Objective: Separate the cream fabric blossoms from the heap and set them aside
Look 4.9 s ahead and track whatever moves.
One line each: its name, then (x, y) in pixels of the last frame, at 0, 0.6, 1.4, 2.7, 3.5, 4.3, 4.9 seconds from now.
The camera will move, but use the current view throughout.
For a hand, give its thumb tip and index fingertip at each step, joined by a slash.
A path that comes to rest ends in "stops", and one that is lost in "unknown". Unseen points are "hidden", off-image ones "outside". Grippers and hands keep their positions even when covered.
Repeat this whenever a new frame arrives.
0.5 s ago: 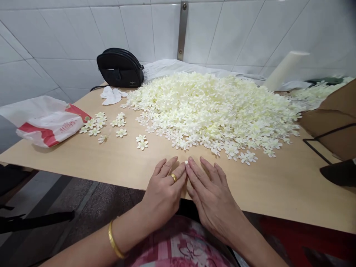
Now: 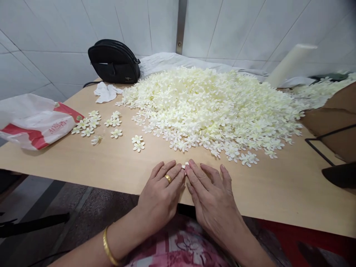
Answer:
cream fabric blossom: (185, 166) (192, 165) (195, 179) (200, 167) (198, 171) (206, 119) (199, 116)
left hand: (180, 185)/(188, 172) (184, 191)/(198, 174) (196, 182)/(199, 185) (203, 170)/(201, 170) (191, 176)/(183, 182) (208, 110)/(204, 123) (200, 112)/(201, 113)
right hand: (194, 185)/(185, 169) (205, 189)/(192, 168) (203, 176)/(202, 183) (212, 182)/(203, 166) (199, 176)/(192, 171) (208, 109)/(204, 119) (198, 124)/(203, 94)

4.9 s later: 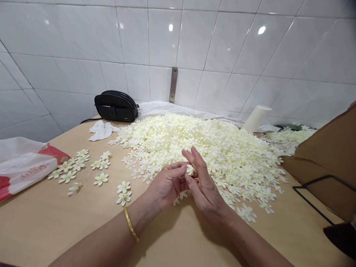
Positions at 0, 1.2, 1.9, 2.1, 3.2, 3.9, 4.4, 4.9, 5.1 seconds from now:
cream fabric blossom: (190, 170) (187, 169) (193, 171) (190, 170) (189, 168) (188, 172) (190, 172) (182, 168) (190, 171)
left hand: (190, 167)/(191, 166) (191, 173)/(187, 171) (190, 168)/(188, 176) (190, 167)/(187, 178) (188, 169)/(185, 172) (187, 167)/(186, 174) (191, 172)/(184, 174) (187, 169)/(187, 165) (188, 169)/(190, 172)
right hand: (189, 178)/(192, 150) (189, 171)/(196, 172) (197, 165)/(199, 178) (197, 167)/(196, 168) (193, 172)/(187, 170) (195, 175)/(190, 182) (195, 171)/(196, 182) (203, 163)/(200, 170) (198, 170)/(192, 174)

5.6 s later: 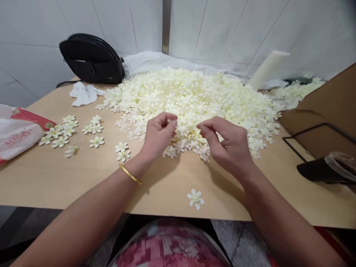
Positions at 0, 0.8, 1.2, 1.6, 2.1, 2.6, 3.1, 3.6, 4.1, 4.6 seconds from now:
cream fabric blossom: (188, 126) (191, 127) (181, 121) (182, 122) (162, 116) (180, 125) (183, 127) (179, 126) (183, 125) (186, 124)
left hand: (179, 123)/(180, 122) (185, 122)/(187, 125) (181, 121)/(179, 126) (180, 122)/(179, 128) (170, 115)/(165, 111) (180, 125)/(178, 124) (186, 125)/(184, 123) (180, 119)/(178, 121) (184, 127)/(181, 120) (181, 128)/(183, 121)
right hand: (204, 134)/(199, 137) (201, 127)/(204, 125) (184, 123)/(178, 105) (187, 120)/(182, 112) (184, 104)/(181, 105) (189, 122)/(184, 123) (190, 130)/(179, 130) (187, 132)/(180, 131) (193, 132)/(184, 130) (192, 122)/(190, 128)

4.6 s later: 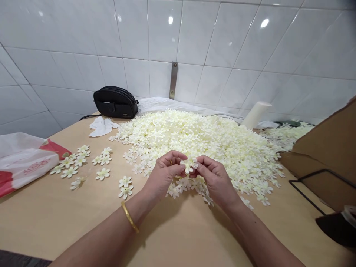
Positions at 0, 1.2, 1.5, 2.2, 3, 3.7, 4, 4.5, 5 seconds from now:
cream fabric blossom: hidden hidden hidden hidden hidden hidden (188, 145) (188, 164) (187, 166)
left hand: (186, 168)/(187, 161) (190, 166)/(189, 173) (191, 164)/(191, 172) (188, 161)/(188, 166) (182, 160)/(176, 153) (170, 152)/(165, 152) (176, 157)/(173, 157) (189, 166)/(190, 166) (189, 165)/(187, 167)
right hand: (196, 163)/(193, 169) (195, 164)/(195, 169) (198, 159)/(198, 169) (197, 168)/(189, 168) (201, 146)/(197, 146) (184, 143)/(183, 148) (194, 146)/(188, 144) (196, 170)/(186, 168) (194, 167)/(186, 166)

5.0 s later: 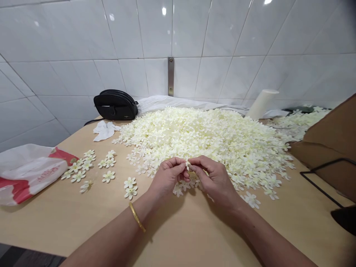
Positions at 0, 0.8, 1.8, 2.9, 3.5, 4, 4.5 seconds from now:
cream fabric blossom: (187, 165) (192, 163) (172, 159) (195, 164) (185, 156) hidden hidden
left hand: (189, 164)/(188, 166) (193, 165)/(192, 166) (174, 155)/(170, 157) (196, 166)/(192, 169) (186, 154)/(182, 158) (179, 145)/(178, 140) (162, 183)/(162, 190)
right hand: (194, 165)/(186, 165) (196, 163)/(190, 162) (190, 187)/(186, 193) (198, 162)/(198, 172) (210, 153)/(206, 162) (189, 190)/(191, 197) (189, 209)/(191, 217)

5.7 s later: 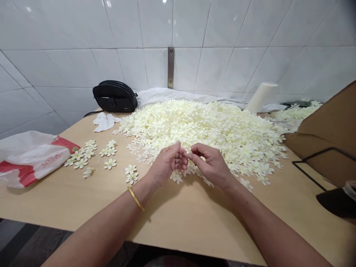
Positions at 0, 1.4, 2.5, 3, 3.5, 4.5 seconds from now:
left hand: (183, 148)/(186, 156) (181, 149)/(182, 160) (183, 152)/(184, 166) (184, 155)/(181, 168) (189, 161)/(180, 173) (180, 149)/(178, 158)
right hand: (188, 155)/(190, 161) (191, 152)/(188, 155) (189, 158)/(182, 159) (202, 145)/(199, 146) (209, 138)/(204, 138) (188, 155)/(181, 158)

